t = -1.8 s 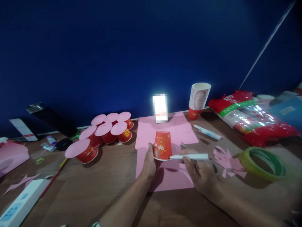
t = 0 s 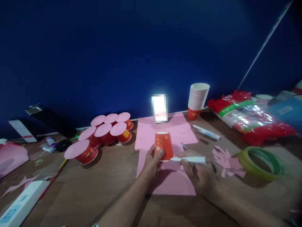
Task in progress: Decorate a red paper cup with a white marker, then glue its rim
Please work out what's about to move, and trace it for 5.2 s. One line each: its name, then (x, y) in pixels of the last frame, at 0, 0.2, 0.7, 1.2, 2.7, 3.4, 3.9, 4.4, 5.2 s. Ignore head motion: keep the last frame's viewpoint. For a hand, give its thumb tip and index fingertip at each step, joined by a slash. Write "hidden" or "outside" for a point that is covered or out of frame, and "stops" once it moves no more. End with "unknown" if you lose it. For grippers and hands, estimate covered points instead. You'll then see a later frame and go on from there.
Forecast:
right hand: (183, 160)/(180, 163) (184, 158)/(179, 162) (185, 157)/(180, 158) (184, 157)/(179, 160) (184, 156)/(181, 162) (186, 155)/(181, 158) (185, 154)/(181, 157) (187, 154)/(182, 158) (185, 156)/(180, 159)

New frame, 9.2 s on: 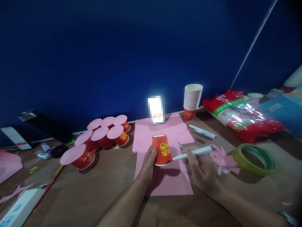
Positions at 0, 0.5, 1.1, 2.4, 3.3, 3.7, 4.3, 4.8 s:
white marker with red tip: (193, 153) (191, 153) (191, 157) (188, 160) (185, 164) (184, 163) (185, 162) (185, 161)
right hand: (188, 153)/(183, 159) (187, 153)/(180, 157) (183, 157)/(178, 155) (182, 160)/(175, 161) (178, 164)/(173, 166) (177, 164)/(172, 165) (178, 163)/(173, 165) (179, 162)/(172, 162)

